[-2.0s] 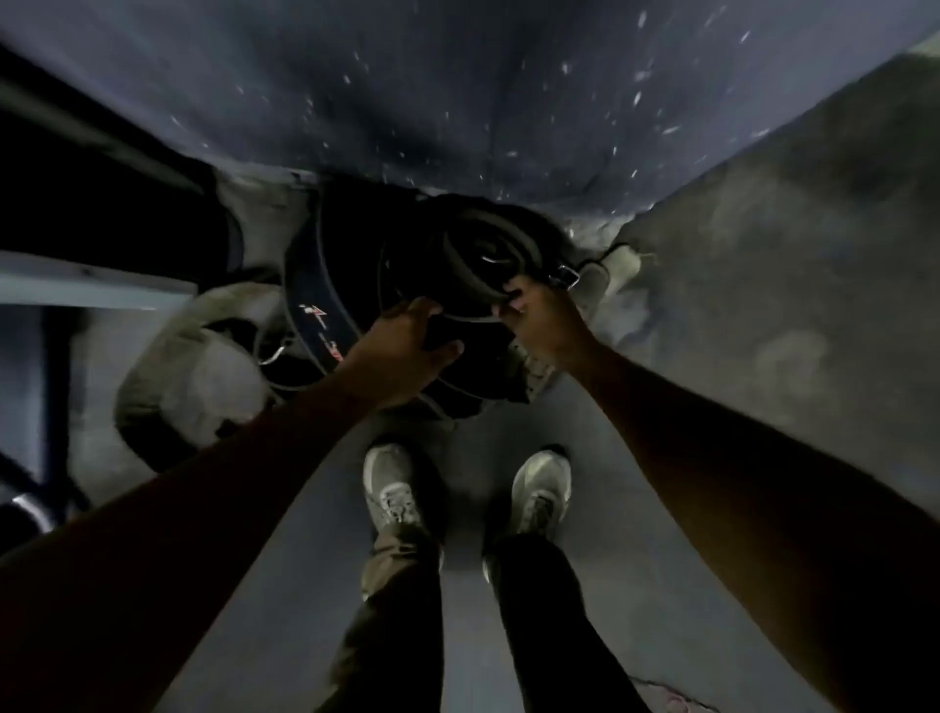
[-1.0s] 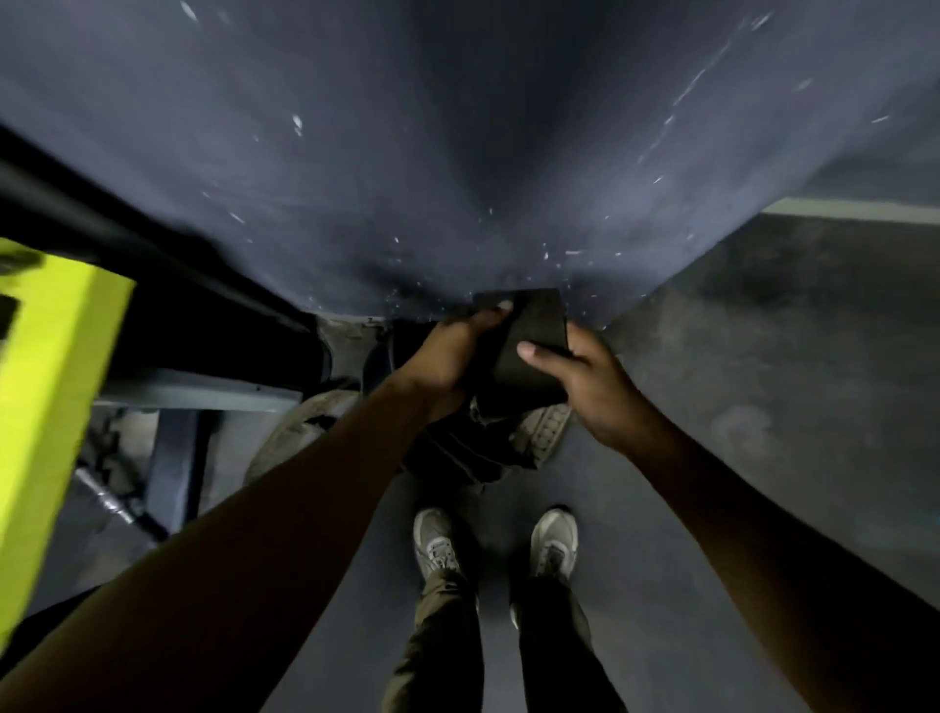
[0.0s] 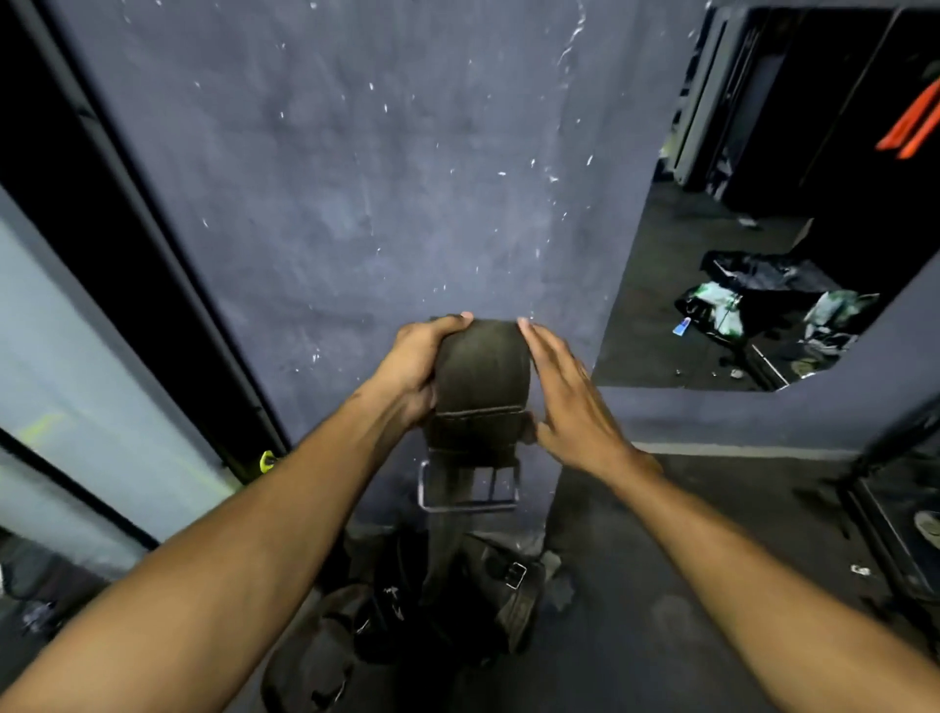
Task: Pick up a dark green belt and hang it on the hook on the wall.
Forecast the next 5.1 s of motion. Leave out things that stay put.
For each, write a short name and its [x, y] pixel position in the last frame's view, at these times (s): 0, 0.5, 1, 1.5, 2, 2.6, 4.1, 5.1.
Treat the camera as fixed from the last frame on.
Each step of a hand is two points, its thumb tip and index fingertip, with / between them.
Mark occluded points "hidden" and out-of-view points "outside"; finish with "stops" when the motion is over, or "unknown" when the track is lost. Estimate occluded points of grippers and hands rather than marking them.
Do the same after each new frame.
dark green weightlifting belt: [479, 375] [451, 458] [467, 341] [479, 380] [443, 375] [466, 341] [458, 340] [443, 329]
left hand: [471, 322]/[478, 331] [438, 301]/[472, 339] [404, 159]/[427, 165] [451, 153]/[444, 139] [466, 138]/[447, 86] [469, 228]/[475, 224] outside outside
right hand: [524, 412]/[516, 323] [491, 296]/[494, 299] [490, 201]/[480, 174] [507, 130]/[494, 146] [504, 42]/[505, 75] outside [472, 104]/[458, 103] [446, 307]/[448, 302]

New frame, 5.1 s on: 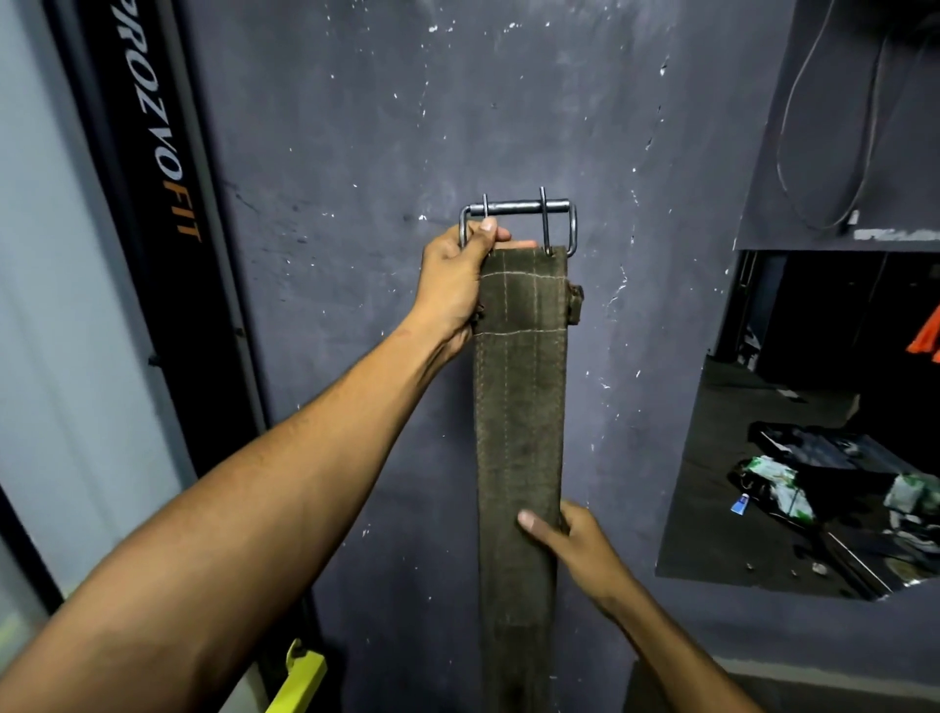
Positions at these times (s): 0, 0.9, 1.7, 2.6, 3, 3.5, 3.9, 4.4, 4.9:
dark green weightlifting belt: [519, 544] [568, 357] [586, 288] [561, 369] [564, 375] [568, 375] [569, 378] [550, 613] [550, 613]
left hand: [492, 230]/[505, 246] [542, 61]/[527, 87] [578, 19]/[589, 51] [563, 242]/[585, 249] [567, 326]/[590, 333] [552, 463]/[563, 459] [530, 547]/[539, 556] [468, 672]/[470, 676] outside
right hand: [517, 515]/[514, 502] [606, 40]/[601, 77] outside/[622, 30] [599, 218]/[577, 246] [596, 317]/[578, 330] [569, 453]/[556, 453] [541, 556]/[540, 563] outside outside

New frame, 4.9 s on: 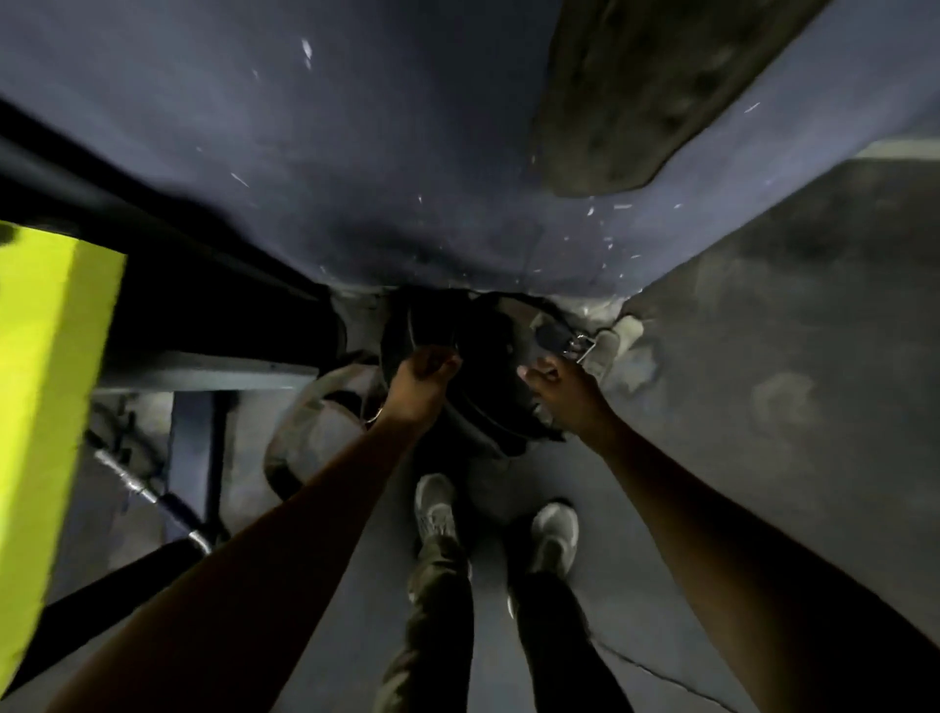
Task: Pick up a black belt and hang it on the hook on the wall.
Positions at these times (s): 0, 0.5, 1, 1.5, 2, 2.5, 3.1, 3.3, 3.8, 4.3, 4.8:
black belt with white USI logo: [485, 368] [477, 371] [512, 373] [590, 414] outside outside hidden hidden hidden hidden hidden
left hand: [456, 364]/[455, 361] [447, 340]/[466, 348] [481, 313]/[493, 325] [603, 308]/[608, 274] unknown
right hand: [515, 374]/[530, 386] [444, 330]/[456, 329] [508, 386]/[511, 351] [908, 171]/[666, 272] unknown

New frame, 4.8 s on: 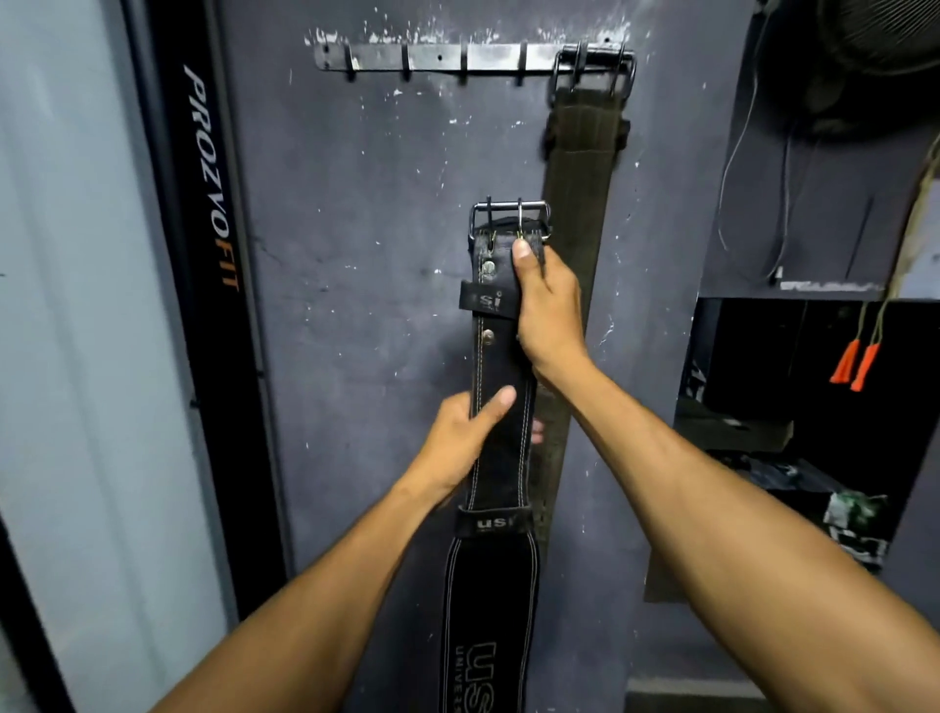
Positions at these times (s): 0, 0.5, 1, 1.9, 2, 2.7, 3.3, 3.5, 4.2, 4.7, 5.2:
black belt with white USI logo: [493, 551] [502, 537] [510, 556] [503, 619] [499, 621] [505, 602] [523, 594] [534, 553] [525, 336] [515, 331] [511, 353]
left hand: [513, 394]/[529, 411] [511, 564]/[512, 545] [515, 598]/[503, 562] [491, 296]/[496, 297] [489, 285]/[493, 286] [485, 300]/[491, 300] [534, 316]/[530, 299] [536, 275]/[527, 257] [509, 64]/[499, 105] [510, 97]/[512, 124] [505, 176]/[520, 195]
right hand: [521, 244]/[501, 254] [538, 215]/[519, 241] [548, 238]/[525, 258] [489, 512]/[486, 489] [487, 543]/[481, 531] [499, 642]/[497, 601] [563, 298]/[551, 299] [569, 256]/[599, 218] [531, 55]/[550, 101] [522, 98]/[523, 122] [520, 176]/[508, 209]

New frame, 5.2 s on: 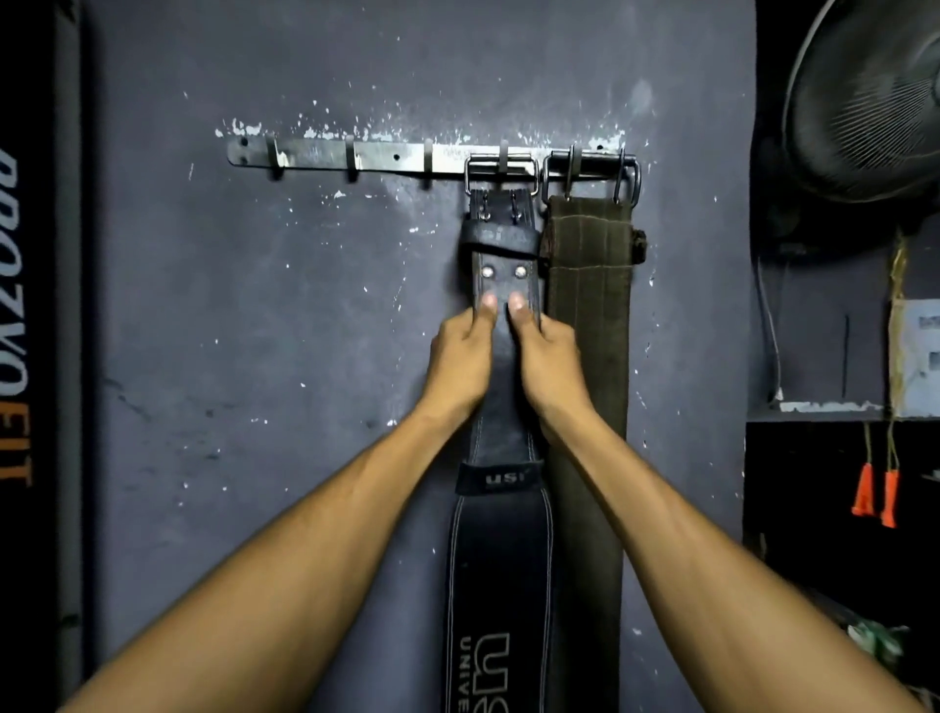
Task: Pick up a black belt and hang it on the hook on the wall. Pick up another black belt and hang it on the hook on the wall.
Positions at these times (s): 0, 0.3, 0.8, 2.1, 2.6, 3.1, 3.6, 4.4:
black belt with white USI logo: [501, 537] [538, 611] outside outside stops
left hand: [488, 295]/[507, 320] [488, 426]/[496, 458] [512, 644]/[523, 617] outside outside outside outside outside
right hand: [509, 295]/[491, 337] [522, 406]/[542, 464] [553, 577]/[548, 618] outside outside outside outside outside

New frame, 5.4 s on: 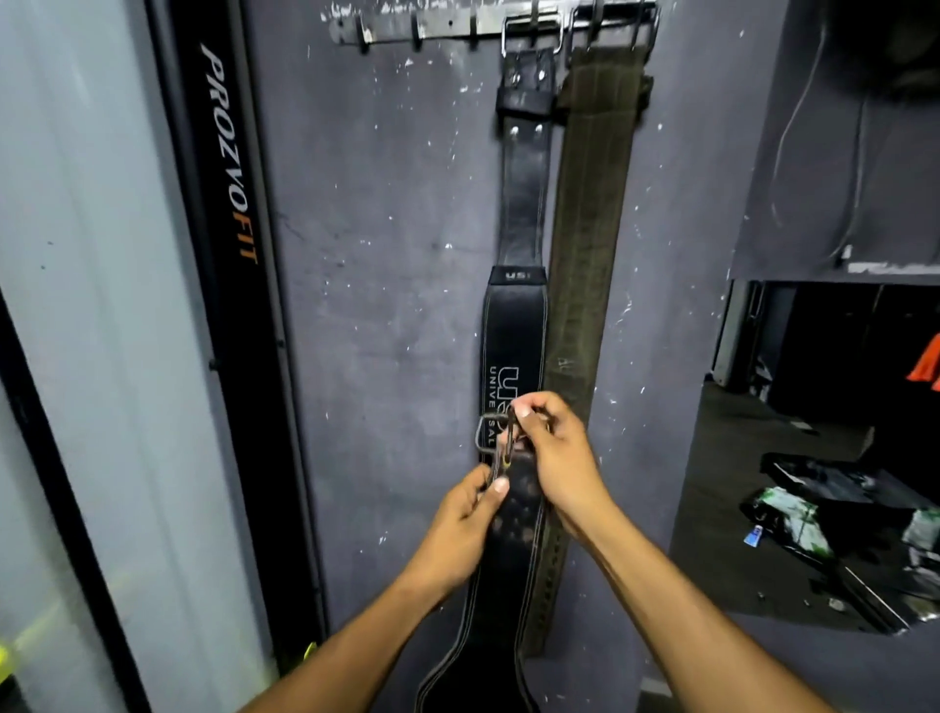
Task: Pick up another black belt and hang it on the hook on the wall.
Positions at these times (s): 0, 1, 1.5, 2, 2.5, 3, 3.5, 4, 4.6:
black belt with red logo: [492, 632] [532, 616] [546, 551] [536, 559] [548, 558] [553, 593] [544, 601] [521, 585] [533, 588]
left hand: [502, 482]/[518, 471] [531, 411]/[521, 396] [562, 364]/[547, 398] [543, 477]/[549, 465] [528, 572]/[531, 539] [541, 294]/[561, 325] [540, 259]/[575, 283] [518, 220]/[554, 246] [521, 265]/[559, 289]
right hand: [519, 410]/[511, 419] [549, 393]/[536, 399] [581, 225]/[593, 265] [590, 194]/[604, 228] [595, 189]/[611, 223] [572, 280]/[576, 296] [527, 483]/[522, 468] [528, 598]/[531, 565] [545, 299]/[543, 282]

